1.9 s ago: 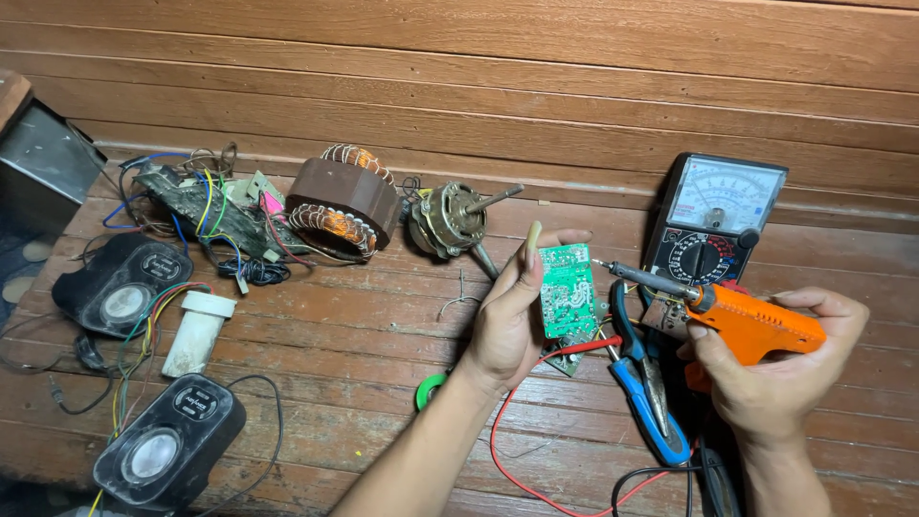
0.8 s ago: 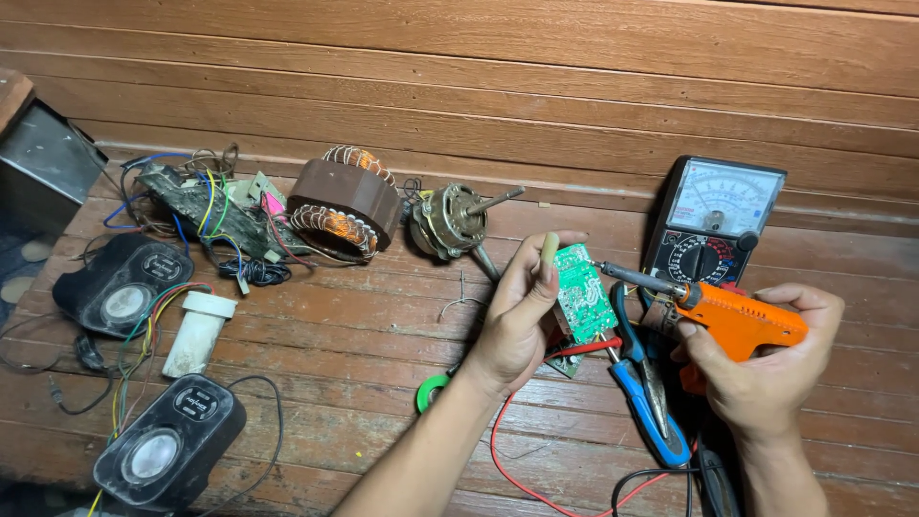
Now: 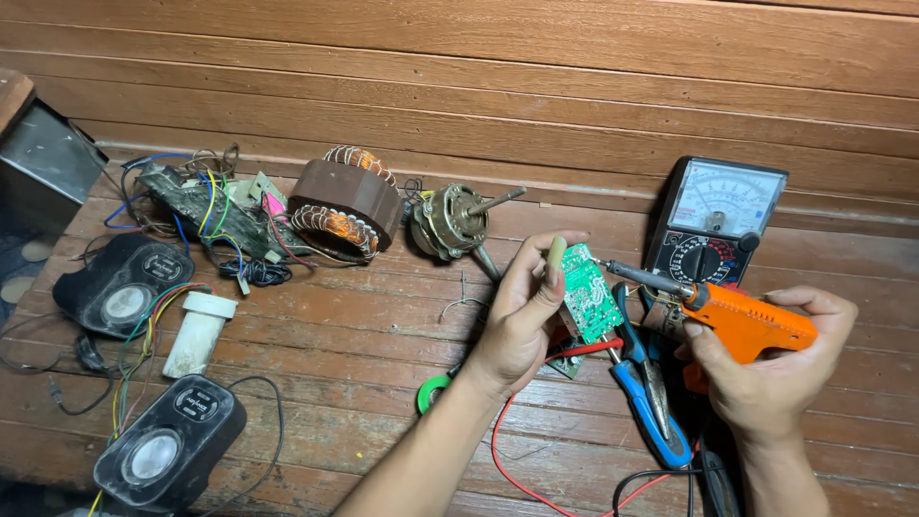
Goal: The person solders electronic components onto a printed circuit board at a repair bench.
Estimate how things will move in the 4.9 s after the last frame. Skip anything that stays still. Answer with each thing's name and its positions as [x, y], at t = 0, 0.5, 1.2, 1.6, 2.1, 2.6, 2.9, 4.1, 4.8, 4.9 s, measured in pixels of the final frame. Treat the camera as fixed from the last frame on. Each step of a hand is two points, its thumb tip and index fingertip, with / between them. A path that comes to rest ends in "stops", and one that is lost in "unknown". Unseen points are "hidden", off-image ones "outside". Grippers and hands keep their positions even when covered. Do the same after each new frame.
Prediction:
small green printed circuit board: [587, 293] [593, 293] [595, 292] [595, 291] [597, 291] [594, 290] [578, 289] [564, 300] [607, 350] [600, 341]
orange soldering gun: [732, 317] [728, 317] [730, 320] [733, 320] [732, 321] [733, 319] [737, 321] [780, 321] [807, 324] [807, 323]
left hand: [567, 272]/[581, 241] [567, 271]/[580, 241] [574, 280]/[578, 240] [572, 279]/[577, 240] [573, 277]/[574, 241] [568, 272]/[578, 238] [550, 258]/[580, 229] [540, 248]/[587, 254] [634, 357]/[610, 309] [626, 352]/[598, 300]
right hand: [700, 325]/[780, 303] [695, 325]/[778, 304] [699, 326]/[778, 311] [701, 325]/[781, 311] [702, 327]/[778, 313] [700, 326]/[780, 312] [704, 327]/[784, 313] [740, 321]/[833, 323] [766, 317]/[861, 327] [765, 316]/[862, 327]

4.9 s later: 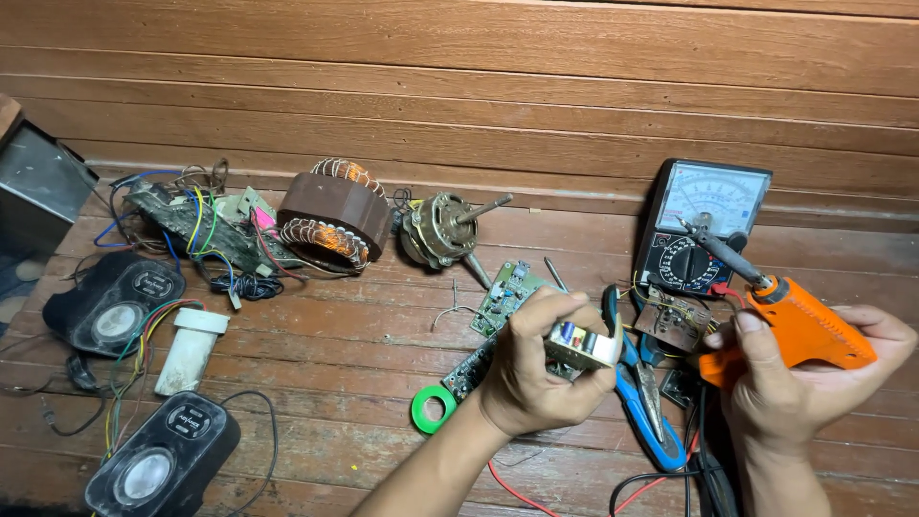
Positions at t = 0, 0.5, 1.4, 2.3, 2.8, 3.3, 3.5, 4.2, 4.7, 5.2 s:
small green printed circuit board: [583, 345] [531, 291] [549, 291] [576, 311] [562, 290] [550, 284] [547, 282] [550, 290] stops
left hand: [610, 355]/[579, 304] [588, 296]/[540, 248] [597, 301]/[541, 254] [621, 324]/[564, 277] [599, 302]/[540, 273] [595, 299]/[523, 268] [594, 296]/[519, 262] [582, 287]/[533, 252] [580, 292]/[537, 247] [577, 294]/[538, 248]

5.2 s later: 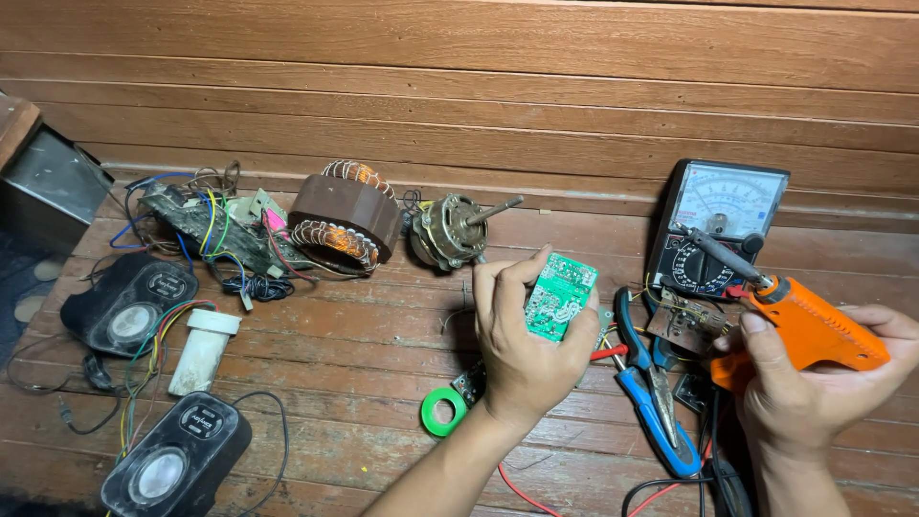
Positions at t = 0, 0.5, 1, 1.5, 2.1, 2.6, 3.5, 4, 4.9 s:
small green printed circuit board: [559, 296] [555, 293] [555, 292] [553, 291] [592, 290] [630, 307] [644, 334] [645, 336] [617, 316]
orange soldering gun: [798, 319] [797, 319] [788, 319] [779, 319] [789, 323] [784, 339] [740, 380] [744, 380] [766, 374]
left hand: [587, 299]/[547, 252] [582, 297]/[542, 259] [580, 296]/[543, 252] [579, 294]/[541, 253] [628, 320]/[586, 263] [653, 345]/[623, 279] [618, 341]/[624, 306] [620, 346]/[623, 312] [648, 340]/[595, 298]
right hand: [757, 318]/[851, 324] [754, 318]/[848, 325] [745, 321]/[842, 321] [734, 320]/[832, 322] [760, 336]/[839, 319] [732, 342]/[774, 318] [661, 371]/[715, 351] [659, 369]/[700, 346] [691, 358]/[701, 313]

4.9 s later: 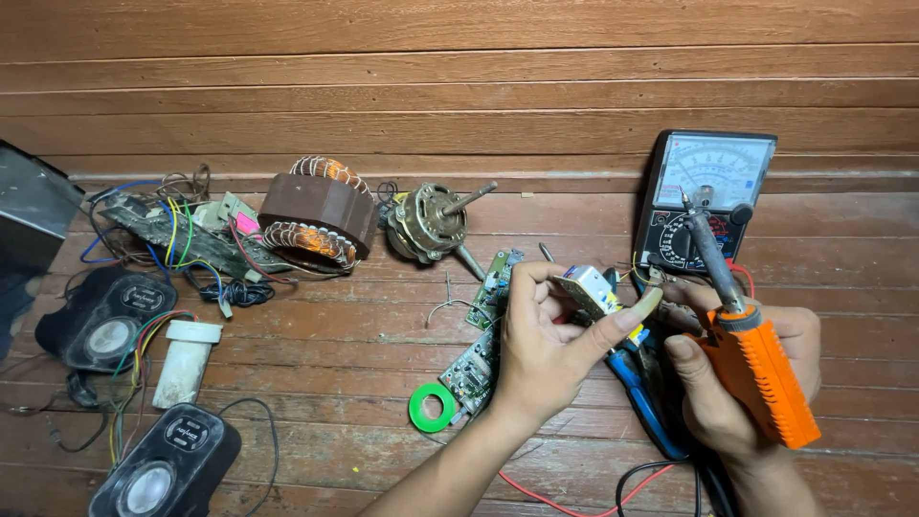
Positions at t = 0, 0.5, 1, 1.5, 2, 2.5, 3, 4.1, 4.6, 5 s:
small green printed circuit board: [595, 299] [613, 301] [625, 297] [637, 300] [635, 303] [635, 304] [632, 311] [627, 309] [629, 314] [634, 317]
orange soldering gun: [748, 350] [731, 355] [759, 345] [776, 338] [775, 344] [775, 346] [768, 339] [756, 330] [773, 352] [781, 356]
left hand: [625, 322]/[571, 281] [601, 314]/[583, 281] [575, 300]/[579, 293] [602, 307]/[585, 292] [598, 311]/[585, 292] [616, 320]/[591, 295] [648, 345]/[594, 306] [644, 342]/[589, 301] [651, 348]/[592, 301] [654, 350]/[593, 305]
right hand: [671, 338]/[681, 290] [647, 339]/[670, 319] [675, 324]/[728, 302] [691, 310]/[710, 300] [691, 315]/[746, 304] [692, 317]/[758, 305] [690, 315]/[740, 299] [678, 312]/[742, 307] [692, 322]/[723, 303] [697, 324]/[723, 305]

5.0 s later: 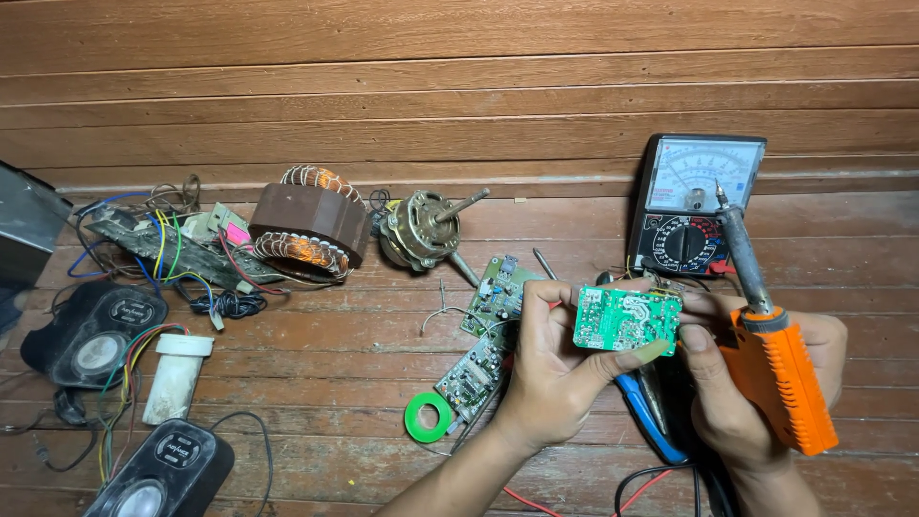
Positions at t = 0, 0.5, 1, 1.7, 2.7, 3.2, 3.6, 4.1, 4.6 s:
small green printed circuit board: [627, 320] [627, 320] [627, 320] [635, 334] [618, 309] [618, 309] [621, 312] [616, 304] [594, 301]
orange soldering gun: [774, 356] [767, 352] [763, 346] [757, 341] [760, 345] [763, 352] [773, 357] [760, 343] [732, 335]
left hand: [647, 352]/[587, 308] [648, 353]/[590, 309] [633, 346]/[588, 321] [603, 344]/[608, 333] [632, 337]/[579, 298] [629, 333]/[580, 298] [628, 332]/[586, 296] [625, 336]/[579, 288] [615, 342]/[560, 293]
right hand: [690, 326]/[716, 306] [689, 317]/[698, 294] [683, 321]/[746, 309] [680, 317]/[694, 294] [683, 319]/[700, 292] [687, 322]/[704, 300] [696, 326]/[705, 297] [687, 315]/[695, 300] [667, 328]/[715, 319]

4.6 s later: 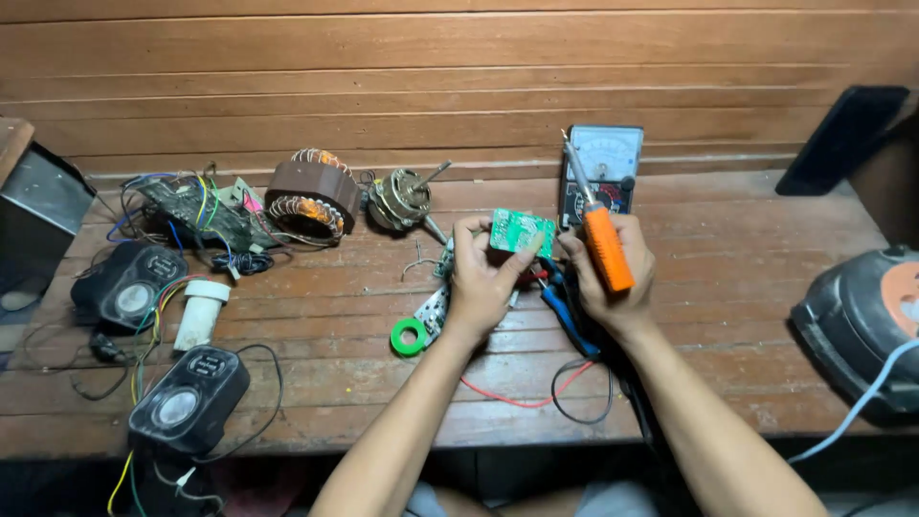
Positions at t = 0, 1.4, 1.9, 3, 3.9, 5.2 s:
small green printed circuit board: [523, 233] [520, 342] stops
orange soldering gun: [602, 236] [576, 344] [551, 351] [607, 370] [589, 363] [595, 368]
left hand: [533, 250]/[498, 224] [504, 400]/[498, 372] [482, 373]/[482, 374] [478, 334]/[474, 329] [480, 335]/[479, 335] [484, 343]/[484, 351]
right hand: [562, 234]/[593, 228] [549, 368]/[586, 345] [561, 372]/[573, 355] [580, 370]/[590, 382] [569, 365]/[583, 379] [571, 373]/[585, 384]

